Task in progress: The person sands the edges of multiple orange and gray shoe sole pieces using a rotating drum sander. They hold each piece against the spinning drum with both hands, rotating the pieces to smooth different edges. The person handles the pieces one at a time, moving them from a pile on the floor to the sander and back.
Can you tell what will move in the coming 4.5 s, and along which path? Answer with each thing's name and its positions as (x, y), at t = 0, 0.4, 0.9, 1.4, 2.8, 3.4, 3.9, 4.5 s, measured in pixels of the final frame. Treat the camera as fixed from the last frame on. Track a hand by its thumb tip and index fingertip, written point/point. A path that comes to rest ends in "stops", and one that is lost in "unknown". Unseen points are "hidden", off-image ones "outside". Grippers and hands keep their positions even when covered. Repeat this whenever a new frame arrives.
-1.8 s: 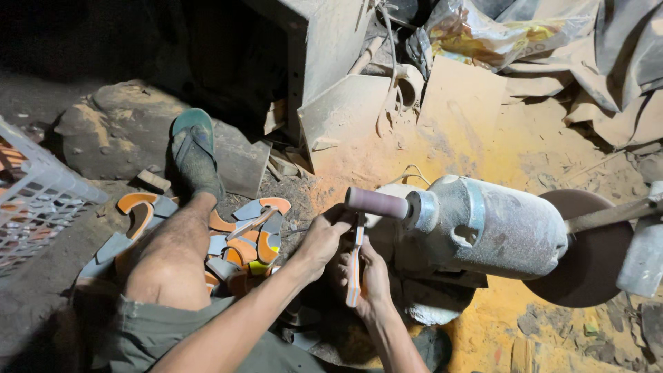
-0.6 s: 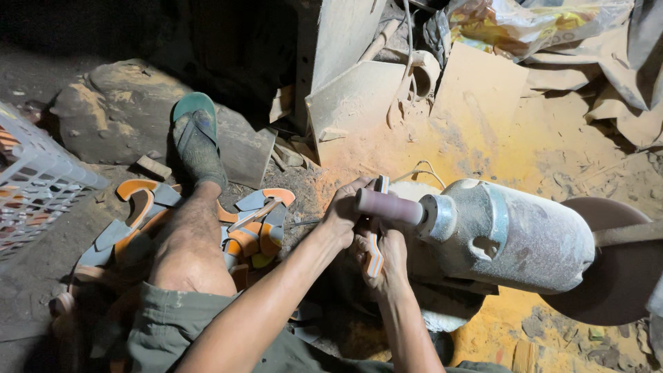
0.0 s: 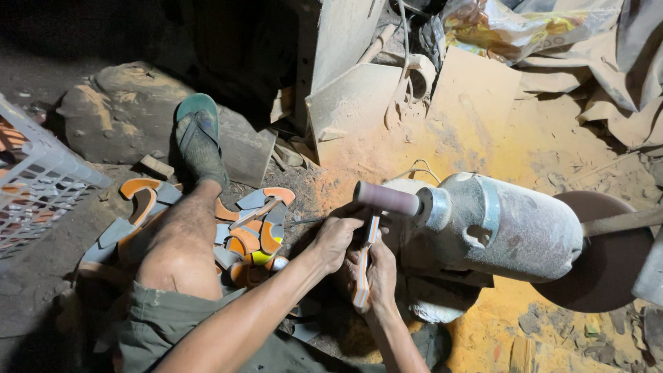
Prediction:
curved orange and gray sole piece: (365, 261) (366, 268) (375, 247) (373, 243) (373, 231) (357, 271) (413, 318) (468, 363)
left hand: (365, 224)/(379, 221) (366, 227)/(379, 227) (368, 207)/(374, 215) (369, 193)/(376, 197) (365, 183)/(372, 180) (362, 226)/(350, 246) (291, 282)/(295, 280) (318, 312)/(318, 300)
right hand: (377, 237)/(364, 244) (383, 249)/(364, 261) (383, 224)/(376, 231) (384, 219)/(375, 222) (377, 210)/(366, 220) (356, 252)/(346, 265) (403, 351)/(410, 341) (393, 352)/(379, 308)

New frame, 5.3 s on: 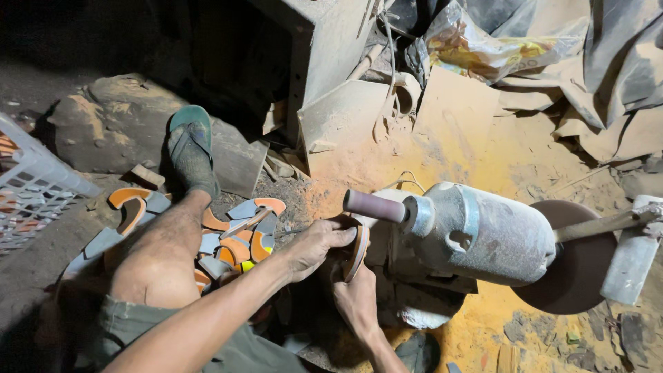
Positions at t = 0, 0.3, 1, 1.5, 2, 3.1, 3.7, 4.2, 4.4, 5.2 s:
curved orange and gray sole piece: (356, 252) (357, 246) (355, 242) (361, 217) (365, 195) (360, 253) (353, 244) (360, 221) (362, 201) (357, 239)
left hand: (354, 232)/(366, 236) (358, 224)/(368, 234) (354, 219)/(362, 213) (348, 188)/(356, 190) (356, 171)/(355, 174) (360, 226)/(370, 228) (358, 223)/(364, 215) (354, 191)/(357, 192) (354, 174)/(357, 180) (352, 209)/(359, 204)
right hand: (342, 275)/(342, 266) (341, 273)/(341, 263) (340, 262)/(339, 256) (349, 240)/(354, 251) (355, 222)/(356, 235) (340, 274)/(341, 268) (316, 258)/(319, 248) (337, 244)/(336, 243) (344, 233)/(341, 242) (329, 258)/(323, 265)

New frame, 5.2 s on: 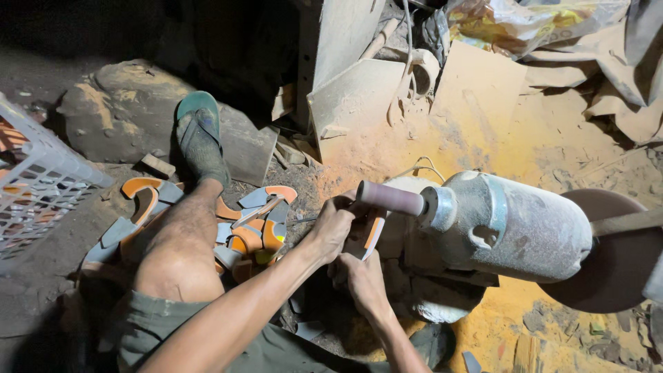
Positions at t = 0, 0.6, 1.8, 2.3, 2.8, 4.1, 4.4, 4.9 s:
curved orange and gray sole piece: (372, 236) (364, 250) (373, 207) (370, 230) (373, 250) (378, 232) (376, 221) (380, 197)
left hand: (367, 204)/(375, 199) (372, 224)/(375, 223) (366, 167)/(369, 175) (357, 207)/(374, 197) (367, 223)/(379, 224) (364, 189)/(377, 188) (367, 175)/(375, 169) (375, 156)/(387, 161)
right hand: (342, 256)/(336, 263) (318, 259)/(318, 248) (350, 222)/(347, 230) (338, 250)/(335, 248) (355, 282)/(360, 259) (393, 231)/(392, 250) (389, 221)/(374, 238) (388, 220)/(378, 221)

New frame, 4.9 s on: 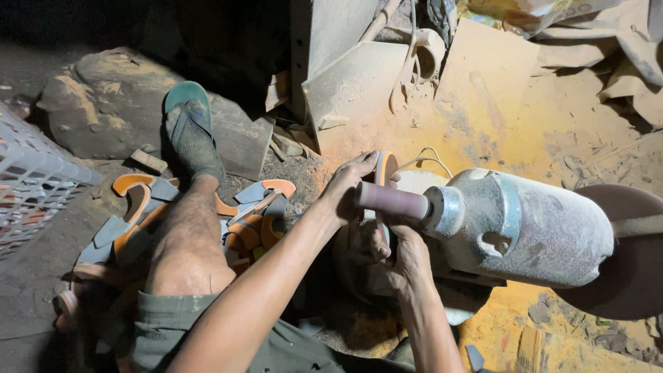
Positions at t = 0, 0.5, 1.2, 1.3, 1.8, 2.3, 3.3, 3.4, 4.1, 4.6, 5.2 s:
curved orange and gray sole piece: (381, 197) (380, 229) (376, 248) (375, 253) (373, 254) (372, 253) (370, 242) (369, 245) (373, 258) (377, 263) (365, 255)
left hand: (376, 153)/(388, 158) (371, 180)/(381, 179) (363, 217)/(382, 220) (363, 224)/(383, 222) (366, 220)/(387, 227) (368, 203)/(382, 205) (365, 187)/(370, 184) (362, 194)/(369, 189) (367, 225)/(384, 227) (372, 222)/(381, 232) (364, 212)/(371, 223)
right hand: (390, 221)/(379, 222) (395, 230)/(382, 251) (395, 258)/(388, 272) (393, 263)/(388, 278) (388, 264)/(381, 277) (387, 250)/(372, 266) (383, 235)/(368, 248) (381, 240)/(367, 253) (384, 261)/(370, 276) (395, 240)/(380, 248) (382, 224)/(361, 236)

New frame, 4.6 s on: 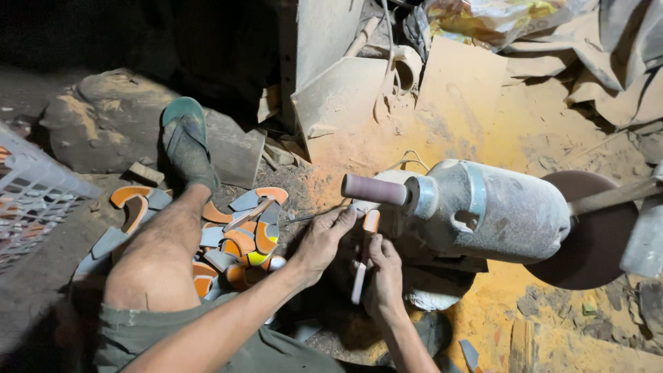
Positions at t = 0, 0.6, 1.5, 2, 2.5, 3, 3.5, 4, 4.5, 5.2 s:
curved orange and gray sole piece: (364, 254) (353, 250) (354, 247) (355, 256) (354, 250) (352, 241) (362, 201) (373, 183) (370, 185) (361, 210)
left hand: (356, 215)/(365, 224) (352, 212)/(358, 221) (350, 214)/(358, 221) (353, 212)/(370, 233) (352, 216)/(358, 231) (349, 206)/(361, 204) (351, 199)/(360, 194) (359, 192)/(366, 182) (357, 196)/(365, 192) (355, 194)/(364, 187)
right hand: (380, 233)/(366, 242) (367, 220)/(349, 233) (370, 219)/(350, 236) (369, 237)/(352, 248) (370, 227)/(348, 244) (359, 212)/(343, 229) (337, 229)/(335, 242) (351, 213)/(354, 233) (349, 222)/(353, 237) (348, 233)/(364, 236)

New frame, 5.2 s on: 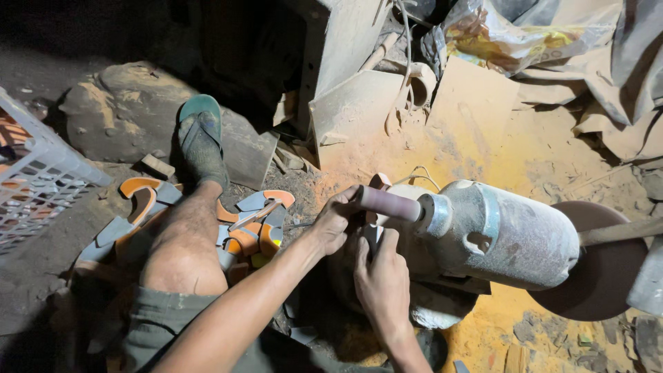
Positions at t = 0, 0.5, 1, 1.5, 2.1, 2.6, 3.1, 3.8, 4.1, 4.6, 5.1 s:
curved orange and gray sole piece: (374, 216) (375, 222) (368, 232) (377, 205) (372, 239) (382, 204) (369, 237) (381, 208) (384, 204) (372, 230) (361, 244)
left hand: (368, 199)/(377, 193) (368, 215)/(379, 209) (358, 230)/(355, 242) (370, 202)/(376, 199) (355, 226)/(367, 222) (370, 188)/(373, 188) (353, 223)/(357, 221) (368, 195)/(373, 194) (371, 190)/(373, 188) (357, 221)/(366, 211) (346, 234)/(346, 237)
right hand: (362, 238)/(377, 242) (364, 240)/(379, 252) (361, 255)/(377, 265) (363, 232)/(377, 238) (374, 253)/(371, 250) (371, 226)/(376, 229) (376, 253)/(371, 249) (374, 226)/(370, 226) (376, 222)/(373, 225) (381, 247)/(376, 236) (376, 268)/(371, 266)

